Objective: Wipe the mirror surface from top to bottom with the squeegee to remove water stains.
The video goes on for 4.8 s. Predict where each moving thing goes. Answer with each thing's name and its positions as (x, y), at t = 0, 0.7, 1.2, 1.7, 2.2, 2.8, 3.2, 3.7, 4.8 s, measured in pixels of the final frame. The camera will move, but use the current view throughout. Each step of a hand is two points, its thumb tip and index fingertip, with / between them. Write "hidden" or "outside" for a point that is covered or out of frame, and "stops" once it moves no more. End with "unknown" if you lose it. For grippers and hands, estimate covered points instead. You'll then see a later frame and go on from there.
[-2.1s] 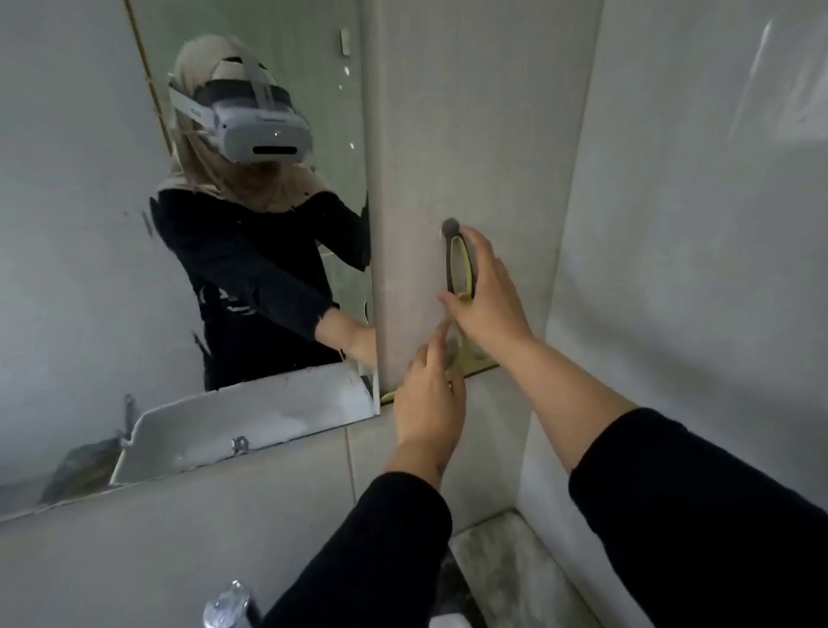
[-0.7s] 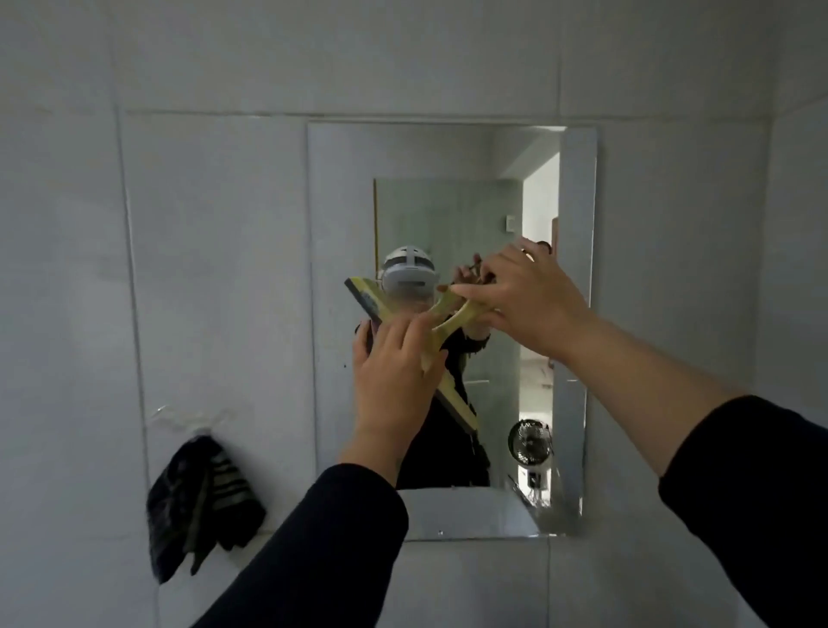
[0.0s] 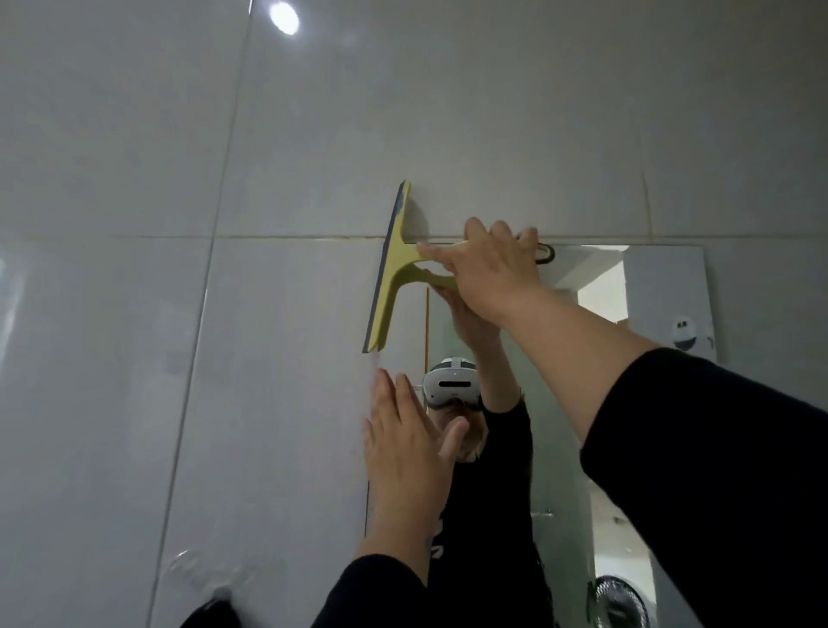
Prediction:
yellow-green squeegee: (408, 259) (530, 273) (657, 277) (605, 340) (460, 353) (556, 381) (664, 405) (604, 454) (578, 487)
left hand: (466, 412)/(393, 367) (468, 422)/(391, 370) (472, 426)/(391, 372) (471, 430)/(392, 371) (425, 463)/(351, 417) (424, 463)/(350, 418) (427, 466)/(354, 421) (418, 450)/(354, 420) (442, 541)/(420, 463)
right hand: (453, 255)/(418, 235) (593, 286)/(542, 255) (690, 308)/(666, 270) (597, 382)/(616, 338) (481, 396)/(466, 345) (615, 426)/(559, 371) (707, 456)/(672, 398) (591, 503)/(605, 447) (661, 546)/(581, 475)

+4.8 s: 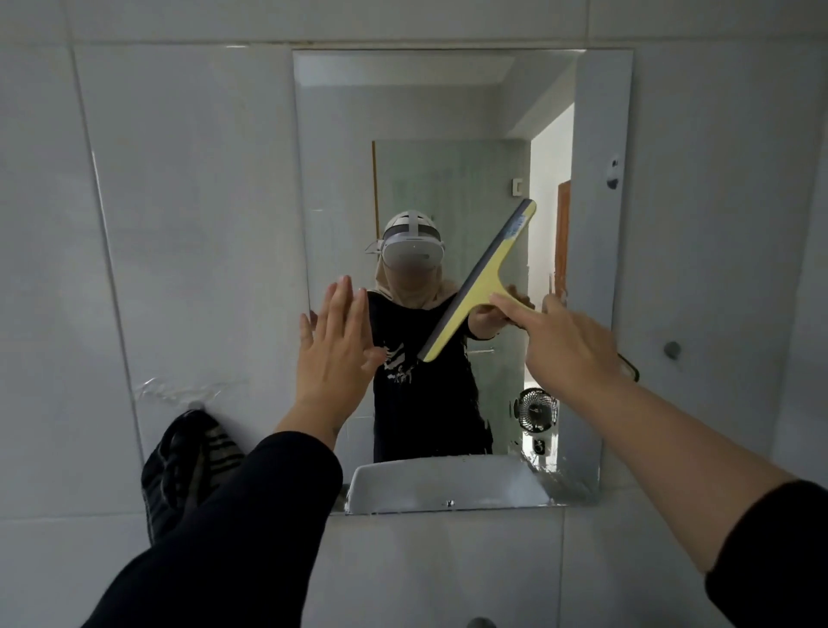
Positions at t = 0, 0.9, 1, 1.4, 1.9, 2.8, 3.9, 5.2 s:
yellow-green squeegee: (489, 290) (511, 373) (479, 374) (358, 364) (382, 364) (561, 381) (394, 445) (560, 476)
left hand: (379, 346)/(356, 287) (381, 336)/(357, 291) (375, 329)/(354, 289) (327, 335)/(307, 293) (352, 348)/(327, 306) (386, 375)/(371, 316) (392, 378)/(368, 316) (448, 431)/(432, 367)
right hand: (547, 325)/(492, 280) (508, 429)/(509, 363) (487, 428)/(479, 363) (398, 406)/(357, 356) (429, 372)/(375, 348) (569, 418)/(555, 375) (408, 497)/(392, 438) (576, 517)/(554, 470)

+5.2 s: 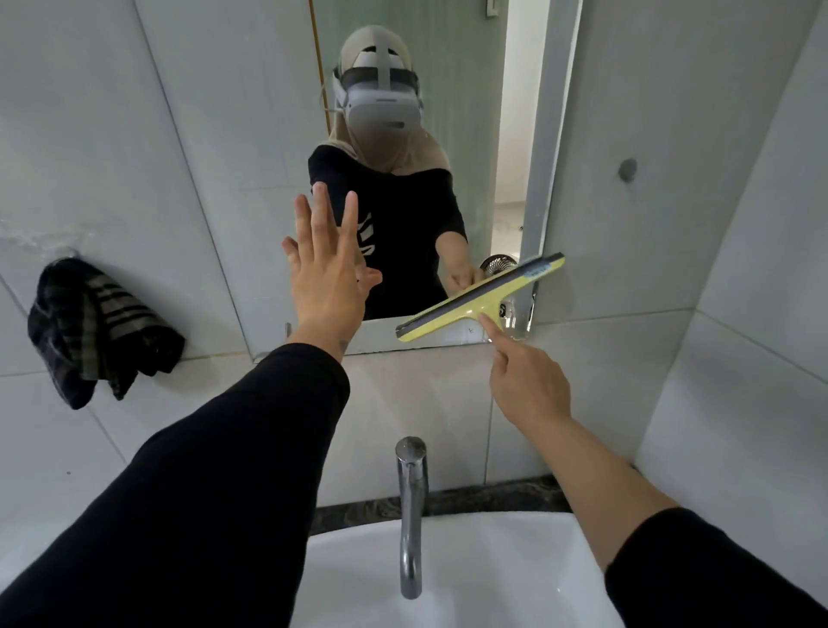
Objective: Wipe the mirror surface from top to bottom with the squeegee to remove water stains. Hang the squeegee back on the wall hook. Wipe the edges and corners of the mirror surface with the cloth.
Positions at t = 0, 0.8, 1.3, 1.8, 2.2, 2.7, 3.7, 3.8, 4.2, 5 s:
yellow-green squeegee: (486, 308) (491, 346) (514, 378) (573, 366) (616, 314) (621, 304) (625, 280) (622, 276) (622, 276) hidden
dark striped cloth: (97, 330) (97, 330) (97, 330) (97, 330) (97, 330) (97, 330) (97, 330) (97, 330) (97, 330) (127, 326)
left hand: (374, 273)/(348, 197) (398, 327)/(385, 271) (420, 331)/(400, 270) (568, 384)/(582, 339) (607, 336)/(623, 283) (594, 347)/(621, 284) (542, 326)/(553, 305) (497, 321)/(506, 304) (251, 324)/(266, 309) (63, 307)/(57, 309)
right hand: (501, 346)/(483, 305) (502, 383)/(489, 343) (535, 413)/(517, 364) (613, 360)/(608, 349) (640, 283)/(665, 201) (646, 218)/(686, 168) (576, 270)/(600, 220) (530, 283)/(541, 244) (314, 303)/(314, 282) (108, 287)/(74, 256)

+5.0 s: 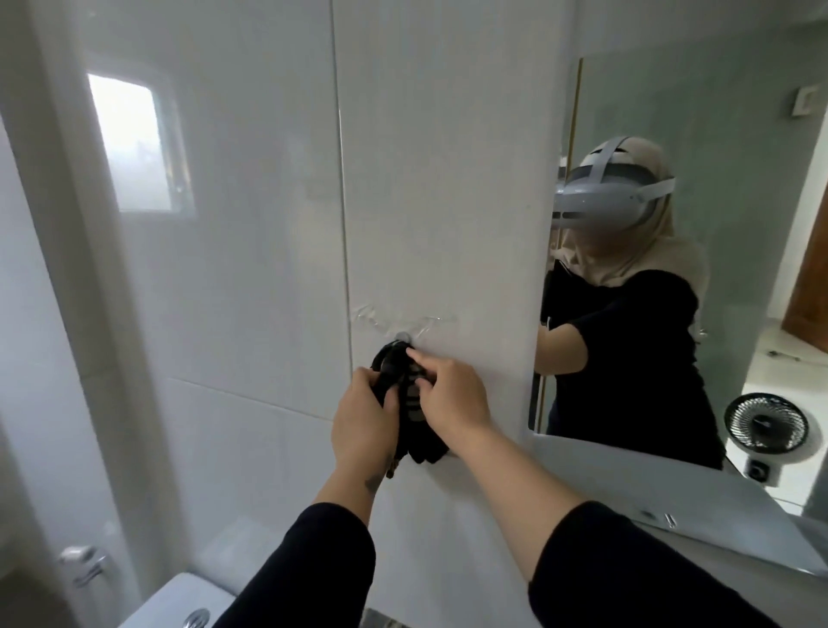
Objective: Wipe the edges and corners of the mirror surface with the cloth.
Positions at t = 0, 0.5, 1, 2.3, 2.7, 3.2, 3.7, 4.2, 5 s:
dark striped cloth: (408, 401) (499, 303) (755, 3) outside outside outside (658, 98) outside outside
left hand: (390, 384)/(384, 383) (485, 255)/(483, 226) (605, 58)/(585, 15) (644, 144)/(580, 30) (651, 144)/(582, 30) (640, 139)/(570, 39) (567, 219)/(512, 163) stops
right hand: (425, 374)/(407, 340) (505, 251)/(515, 202) outside outside outside outside (581, 120)/(590, 46) outside outside

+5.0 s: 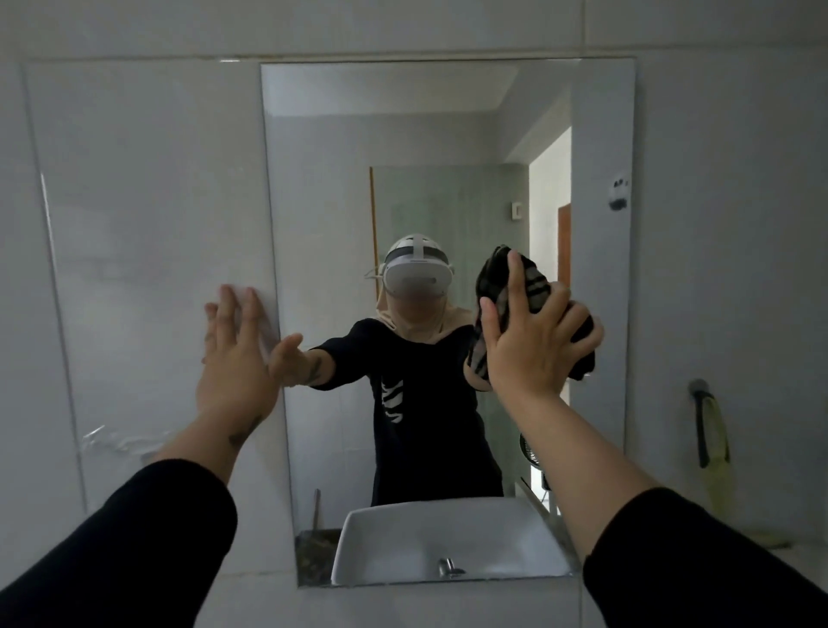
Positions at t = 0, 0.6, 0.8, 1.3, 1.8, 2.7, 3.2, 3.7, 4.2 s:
dark striped cloth: (524, 315) (335, 347) (340, 374) (487, 376) (601, 434) (339, 408) (400, 488) (545, 499) (585, 545)
left hand: (295, 332)/(243, 286) (283, 407)/(242, 366) (294, 418)/(249, 374) (346, 447)/(282, 382) (345, 447)/(284, 383) (314, 519)/(255, 460) (334, 549)/(278, 482) (370, 542)/(279, 484) (372, 543)/(282, 486)
right hand: (491, 297)/(523, 256) (293, 365)/(285, 311) (304, 392)/(295, 338) (445, 374)/(457, 321) (578, 405)/(616, 371) (300, 427)/(294, 373) (364, 501)/(360, 451) (507, 484)/(526, 440) (560, 526)/(583, 488)

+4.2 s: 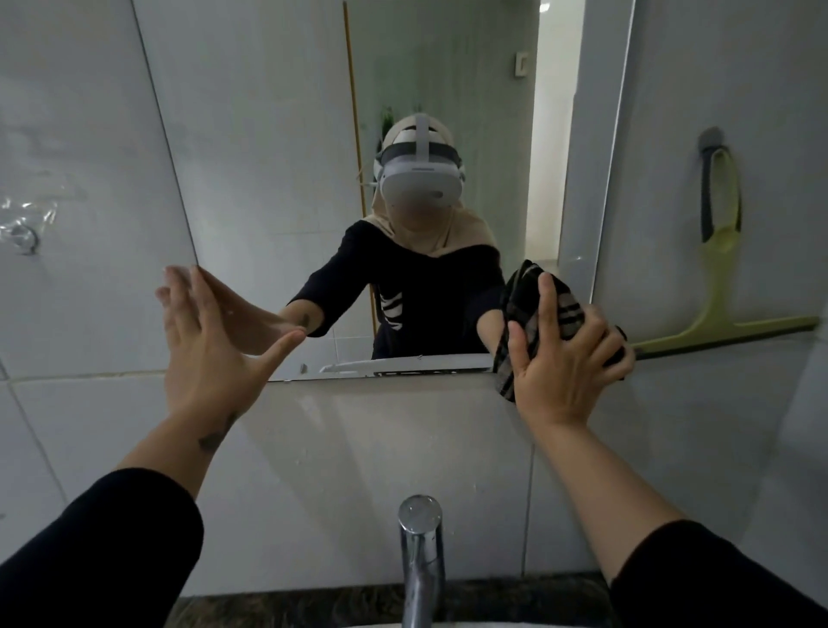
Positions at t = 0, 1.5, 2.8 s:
dark striped cloth: (546, 334) (14, 290) (26, 318)
left hand: (303, 331)/(189, 264) outside outside/(9, 262)
right hand: (519, 316)/(551, 276) outside (64, 330)/(54, 267)

